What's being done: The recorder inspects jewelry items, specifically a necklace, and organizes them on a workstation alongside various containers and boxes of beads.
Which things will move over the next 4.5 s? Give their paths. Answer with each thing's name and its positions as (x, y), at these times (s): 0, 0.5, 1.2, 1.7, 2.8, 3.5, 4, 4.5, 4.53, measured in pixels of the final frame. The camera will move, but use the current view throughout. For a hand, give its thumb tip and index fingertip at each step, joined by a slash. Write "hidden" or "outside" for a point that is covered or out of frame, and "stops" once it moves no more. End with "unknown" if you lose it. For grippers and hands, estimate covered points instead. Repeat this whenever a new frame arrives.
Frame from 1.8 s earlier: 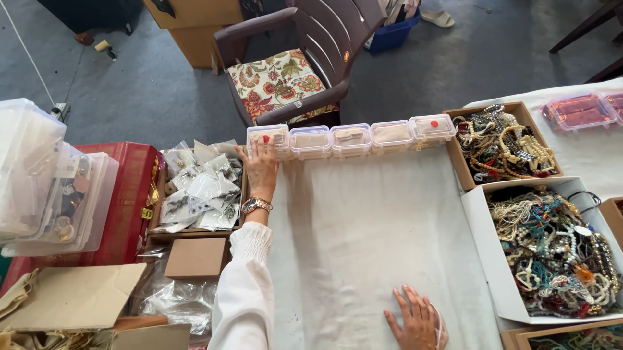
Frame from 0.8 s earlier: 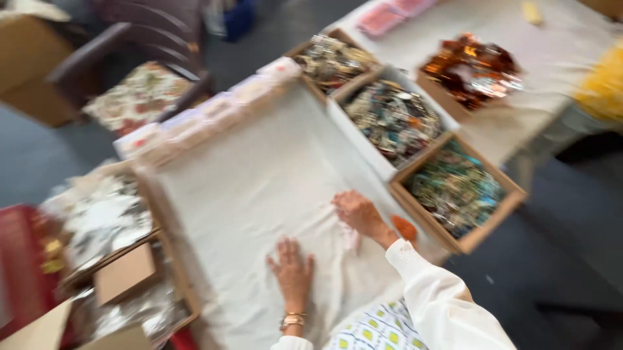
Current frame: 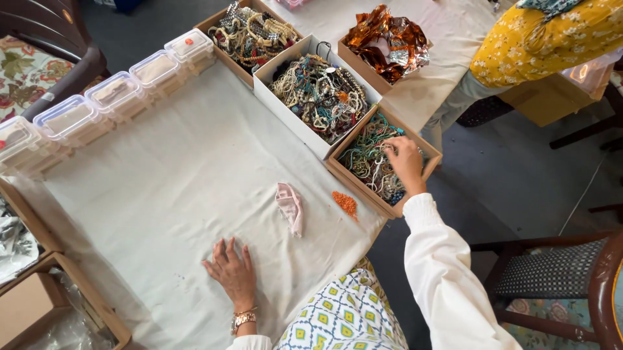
right hand: (383, 149)/(383, 142) (395, 149)/(397, 142) (382, 177)/(396, 156) (410, 158)/(409, 151) (401, 172)/(404, 163) (423, 150)/(422, 144) (419, 156)/(416, 147) (414, 170)/(416, 168) (413, 170)/(416, 167)

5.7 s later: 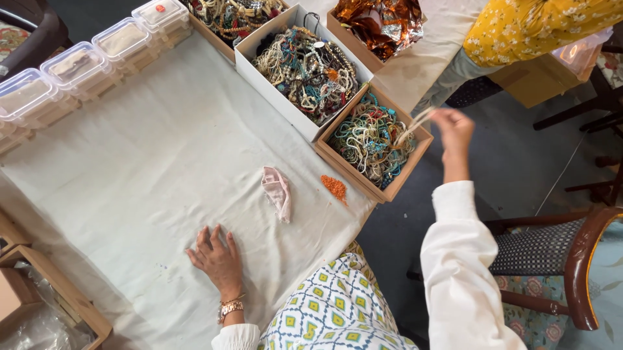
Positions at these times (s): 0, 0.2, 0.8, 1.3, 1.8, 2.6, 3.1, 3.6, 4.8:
cream beaded necklace: (417, 122) (438, 117) (462, 114) (328, 144) (248, 175) (216, 227) (217, 231) (209, 221) (204, 231)
small pink cloth: (277, 192) (277, 192) (277, 192) (277, 192) (277, 192) (277, 192) (262, 193) (219, 280) (219, 280)
left hand: (230, 234)/(217, 227) (230, 235)/(217, 227) (231, 233)/(218, 225) (225, 239)/(213, 232) (226, 241)/(248, 220) (176, 271)/(171, 268) (211, 269)/(205, 270) (194, 262)/(186, 264) (194, 271)/(189, 268)
right hand: (434, 113)/(436, 111) (470, 95)/(468, 93) (501, 77)/(496, 57) (372, 95)/(327, 100) (277, 119)/(244, 122) (243, 205)/(235, 190) (254, 219)/(246, 211) (202, 262)/(188, 250) (208, 268)/(202, 263)

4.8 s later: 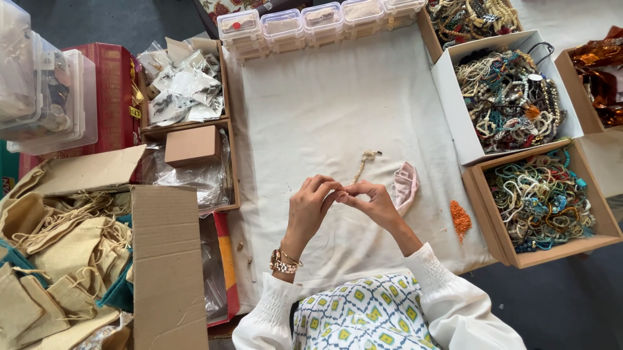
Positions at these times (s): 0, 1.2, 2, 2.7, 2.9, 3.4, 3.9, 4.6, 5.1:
cream beaded necklace: (360, 170) (359, 170) (327, 190) (307, 190) (307, 189) (332, 172) (352, 142) (354, 143) (355, 146)
small pink cloth: (404, 187) (404, 187) (404, 187) (404, 187) (404, 187) (404, 187) (395, 162) (303, 185) (318, 157)
left hand: (340, 192)/(338, 188) (344, 193)/(344, 186) (270, 175)/(264, 173) (224, 196)/(222, 200) (220, 199)/(218, 203) (260, 191)/(257, 194) (317, 197)/(312, 196) stops
right hand: (343, 200)/(341, 194) (354, 192)/(347, 192) (364, 197)/(358, 195) (386, 185)/(382, 180) (390, 180)/(386, 175) (410, 145)/(411, 138) (391, 180)/(397, 164) (327, 198)/(313, 188) (338, 178)/(328, 172)

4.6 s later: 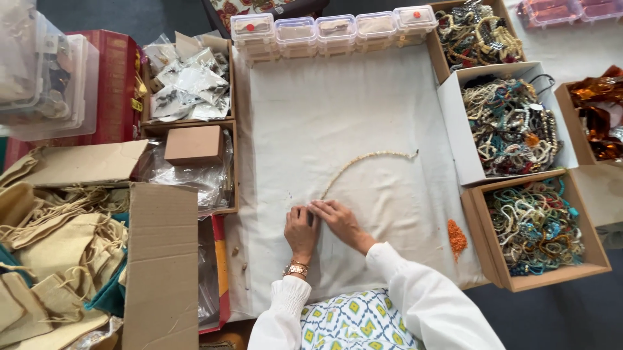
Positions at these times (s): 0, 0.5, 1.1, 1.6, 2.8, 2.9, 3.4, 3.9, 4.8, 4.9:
cream beaded necklace: (358, 159) (360, 162) (363, 168) (357, 172) (357, 176) (358, 177) (341, 182) (346, 180) (342, 189) (341, 190)
small pink cloth: (316, 206) (336, 179) (349, 177) (346, 181) (319, 209) (325, 204) (352, 176) (413, 164) (322, 201) (330, 198)
left hand: (316, 212)/(309, 209) (318, 214)/(312, 213) (317, 211)/(311, 213) (299, 209)/(296, 205) (305, 220)/(300, 218) (302, 219)/(297, 217) (291, 215)/(287, 216) (284, 216)/(282, 218) (274, 218)/(272, 221) (273, 219)/(271, 221)
right hand: (327, 213)/(314, 202) (339, 194)/(330, 186) (357, 186)/(346, 179) (352, 187)/(346, 178) (331, 210)/(322, 201) (329, 215)/(319, 205) (354, 188)/(344, 177) (416, 167)/(413, 159) (331, 208)/(317, 199) (328, 210)/(316, 201)

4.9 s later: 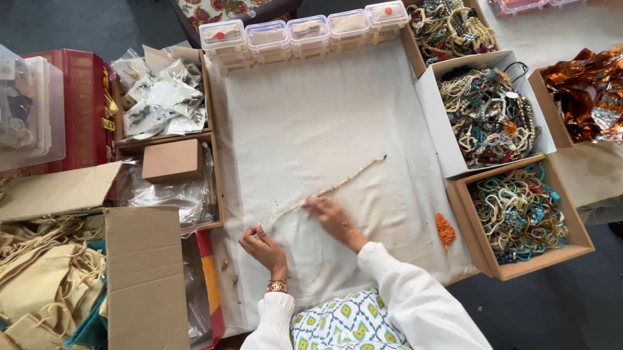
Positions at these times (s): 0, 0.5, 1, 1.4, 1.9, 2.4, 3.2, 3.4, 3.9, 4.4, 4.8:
cream beaded necklace: (326, 192) (330, 186) (353, 171) (355, 171) (343, 186) (339, 189) (341, 183) (334, 189) (345, 181) (341, 185) (331, 186)
small pink cloth: (311, 203) (395, 178) (395, 178) (396, 176) (379, 172) (364, 174) (318, 199) (344, 181) (325, 192) (314, 196) (350, 169)
left hand: (259, 227)/(258, 229) (276, 217)/(272, 217) (334, 189)/(334, 180) (336, 193)/(328, 180) (321, 210)/(314, 197) (319, 207)/(316, 201) (315, 206)/(314, 199) (316, 206)/(314, 199) (309, 206)/(310, 197) stops
right hand: (315, 212)/(302, 204) (398, 180)/(395, 169) (400, 181)/(397, 170) (400, 182)/(397, 170) (380, 174)/(380, 165) (368, 180)/(362, 170) (328, 205)/(317, 194) (350, 188)/(339, 177) (331, 199)/(322, 190) (327, 205)/(316, 196) (354, 176)/(347, 166)

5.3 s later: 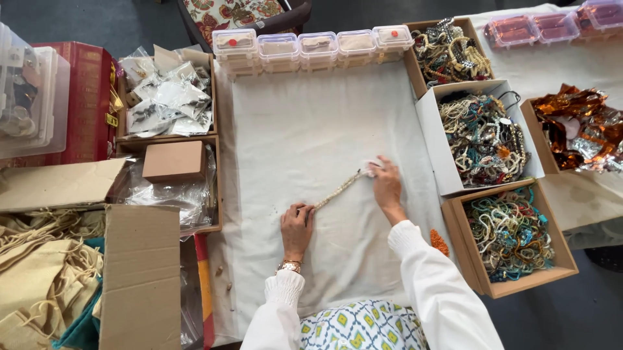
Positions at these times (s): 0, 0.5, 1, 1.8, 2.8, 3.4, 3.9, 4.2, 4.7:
cream beaded necklace: (338, 191) (336, 194) (326, 213) (343, 204) (342, 205) (345, 200) (336, 233) (322, 219) (325, 260)
small pink cloth: (372, 168) (391, 175) stops
left hand: (313, 210)/(311, 207) (317, 212)/(310, 205) (317, 211)/(311, 206) (318, 214)/(314, 209) (295, 212)/(307, 208) (306, 204)/(308, 201) (320, 194)/(321, 195) (325, 195)/(322, 194) (322, 221)/(317, 207)
right hand: (374, 175)/(369, 165) (348, 199)/(346, 189) (343, 225)/(341, 217) (349, 207)/(346, 196) (354, 205)/(353, 194) (364, 203)/(366, 197) (340, 251)/(343, 250) (303, 271)/(303, 265) (334, 208)/(325, 193)

